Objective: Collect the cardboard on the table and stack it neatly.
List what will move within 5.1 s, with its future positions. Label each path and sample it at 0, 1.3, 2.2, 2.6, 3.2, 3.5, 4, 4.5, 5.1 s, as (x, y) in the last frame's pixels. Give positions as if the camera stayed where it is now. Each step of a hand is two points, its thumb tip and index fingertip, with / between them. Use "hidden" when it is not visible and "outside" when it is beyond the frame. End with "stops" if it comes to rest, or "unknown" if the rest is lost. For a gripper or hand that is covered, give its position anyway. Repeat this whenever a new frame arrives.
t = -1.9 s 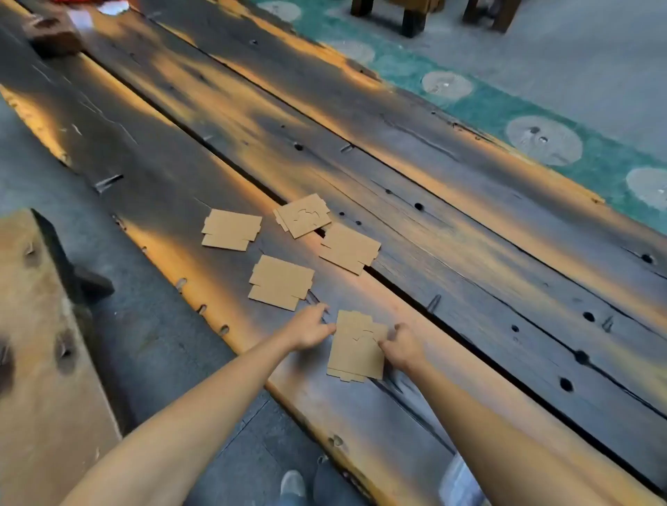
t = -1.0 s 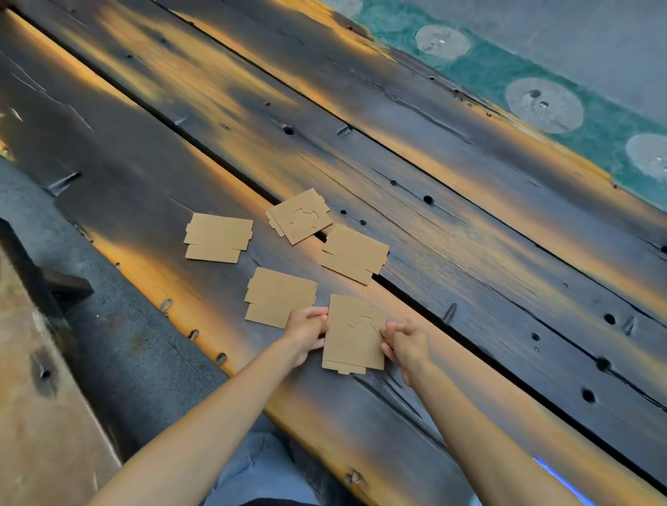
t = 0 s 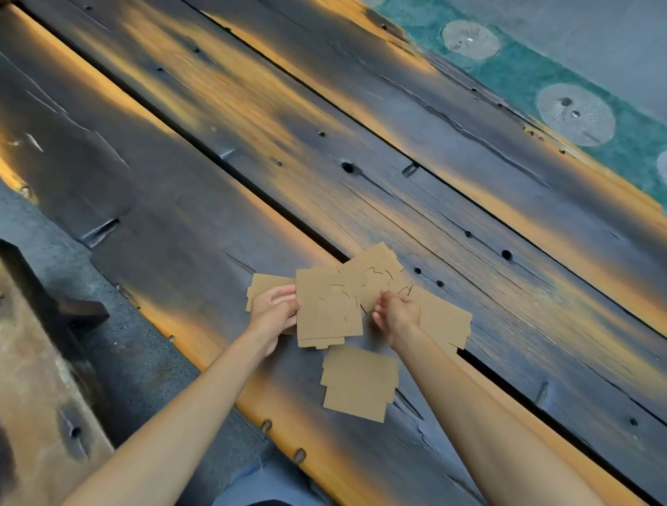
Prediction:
small stack of brown cardboard cutouts: (327, 307) (298, 317) (276, 352) (222, 338) (222, 334) (257, 330) (300, 319) (319, 320) (286, 334)
brown cardboard piece with die-cut pattern: (373, 275) (319, 327) (279, 344) (227, 335) (227, 330) (262, 327) hidden hidden hidden
flat brown cardboard piece: (266, 289) (266, 289) (266, 289) (284, 302) (302, 305) (314, 296) (316, 314) (329, 317) (291, 326)
left hand: (298, 305)/(298, 290) (279, 303)/(282, 284) (258, 349)/(259, 326) (205, 348)/(202, 326) (205, 344)/(199, 324) (247, 342)/(233, 319) (302, 345)/(293, 311) (314, 346)/(311, 321) (278, 351)/(273, 329)
right hand: (384, 294)/(381, 296) (347, 322)/(347, 327) (302, 331)/(317, 334) (285, 309)/(300, 273) (319, 305)/(317, 293) (325, 314)/(320, 299) (308, 356)/(308, 328) (322, 362)/(325, 330) (349, 401)/(365, 345)

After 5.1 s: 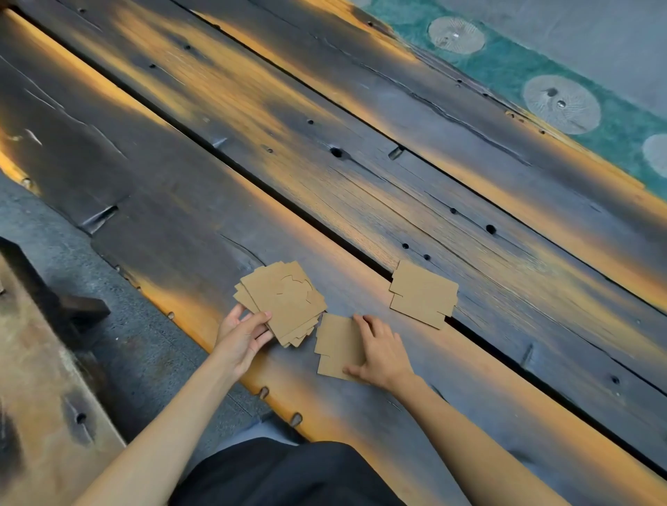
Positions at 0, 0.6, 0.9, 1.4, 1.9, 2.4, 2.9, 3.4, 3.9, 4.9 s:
small stack of brown cardboard cutouts: (279, 303) (287, 309) (316, 321) (344, 307) (358, 308) (354, 301) (356, 299) (362, 298) (386, 291) (422, 365)
flat brown cardboard piece: (286, 300) (294, 308) (330, 324) hidden hidden hidden hidden hidden hidden hidden
flat brown cardboard piece: (346, 347) (370, 340) (360, 305) (352, 309) (359, 310) (350, 302) (352, 302) (358, 299) hidden hidden
flat brown cardboard piece: (423, 294) (423, 294) (423, 294) (423, 294) (423, 294) (419, 293) (424, 295) (419, 278) (404, 296) (429, 368)
left hand: (272, 317)/(267, 298) (276, 321)/(277, 305) (304, 330)/(309, 314) (336, 330)/(340, 312) (345, 327)/(349, 312) (337, 307)/(342, 294) (338, 306)/(343, 293) (348, 308)/(348, 292) (371, 322)/(374, 296) (389, 351)/(392, 341)
right hand: (342, 366)/(356, 315) (385, 337)/(385, 327) (370, 317)/(363, 299) (340, 335)/(337, 313) (347, 333)/(345, 312) (418, 304)/(437, 266) (425, 304)/(446, 276) (434, 300)/(430, 283) (378, 330)/(375, 308) (448, 387)/(456, 370)

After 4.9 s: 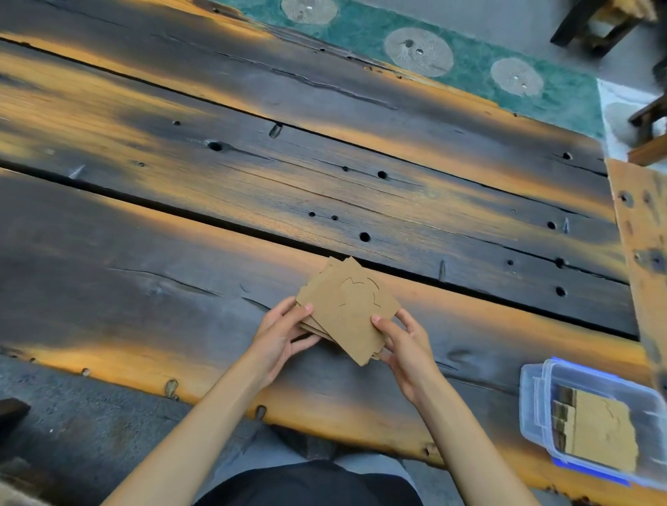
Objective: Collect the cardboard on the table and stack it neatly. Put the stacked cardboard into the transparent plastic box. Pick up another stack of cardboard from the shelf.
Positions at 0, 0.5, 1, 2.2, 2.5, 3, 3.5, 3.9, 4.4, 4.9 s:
small stack of brown cardboard cutouts: (344, 309) (427, 354) (551, 403) (621, 435) (624, 435) (646, 447) (646, 447) hidden hidden hidden
flat brown cardboard piece: (352, 310) (433, 356) (560, 407) (626, 435) (628, 436) (647, 446) (647, 446) hidden hidden hidden
left hand: (313, 310)/(316, 301) (391, 339)/(382, 320) (513, 394)/(496, 368) (580, 438)/(575, 425) (590, 437)/(566, 415) (563, 404)/(553, 349) (436, 469)/(394, 412) outside outside unknown
right hand: (373, 319)/(378, 302) (453, 367)/(449, 348) (574, 413)/(567, 400) (653, 437)/(642, 422) (655, 434)/(645, 418) (608, 387)/(612, 347) (480, 457)/(472, 383) outside/(342, 480) outside outside

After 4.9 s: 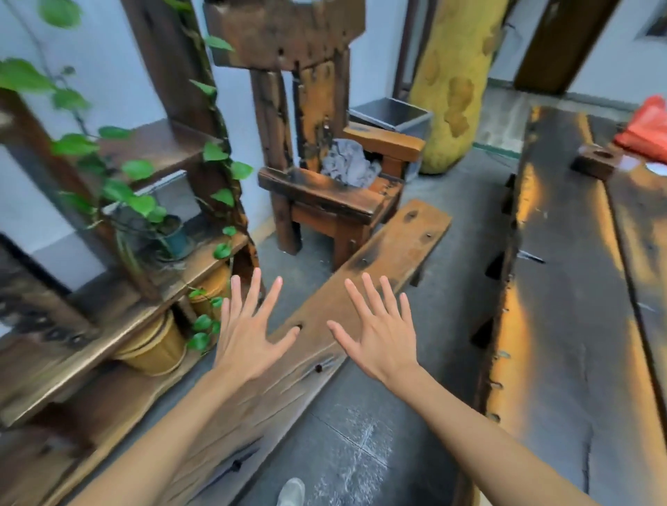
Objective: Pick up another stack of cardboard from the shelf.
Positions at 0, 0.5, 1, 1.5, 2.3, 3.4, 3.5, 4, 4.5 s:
thick stack of brown cardboard cutouts: hidden outside outside outside outside outside outside outside (65, 224)
left hand: (296, 328)/(277, 278) (126, 325)/(81, 272) outside outside outside outside outside outside (7, 256)/(16, 247)
right hand: (333, 321)/(351, 281) (187, 296)/(203, 248) outside outside outside outside outside outside (103, 227)/(107, 229)

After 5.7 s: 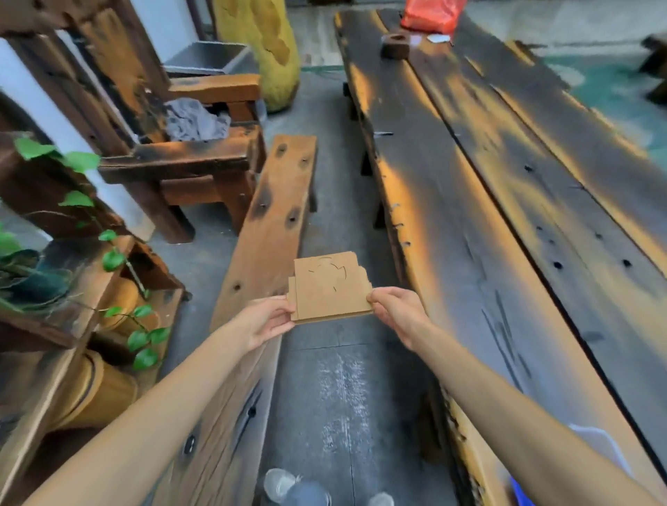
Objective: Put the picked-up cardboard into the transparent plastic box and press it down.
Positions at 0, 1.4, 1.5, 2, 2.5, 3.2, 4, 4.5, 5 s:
thick stack of brown cardboard cutouts: (330, 287) (623, 505) outside outside outside outside outside outside outside
left hand: (294, 311)/(299, 296) (567, 463)/(594, 470) (573, 480)/(599, 486) (555, 491)/(567, 504) (571, 504)/(572, 469) outside outside outside outside
right hand: (368, 301)/(366, 300) outside outside outside outside outside outside outside/(606, 505) outside

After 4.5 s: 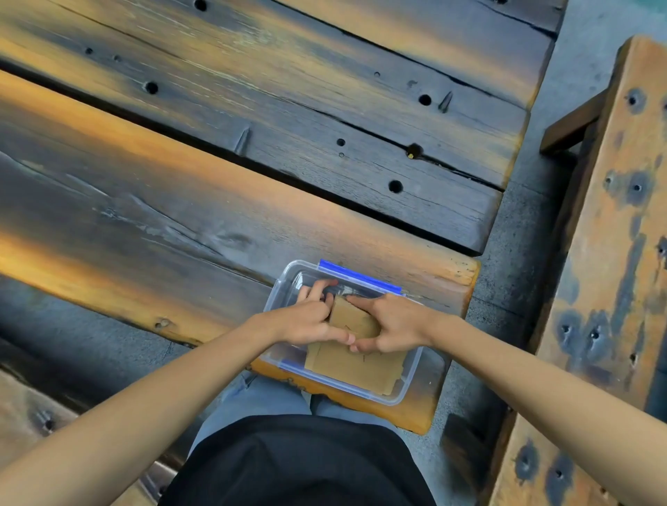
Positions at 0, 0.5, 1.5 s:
left hand: (354, 341)/(339, 319) (353, 341)/(332, 332) (359, 334)/(319, 346)
right hand: (347, 345)/(342, 295) (339, 352)/(349, 307) (334, 360)/(361, 330)

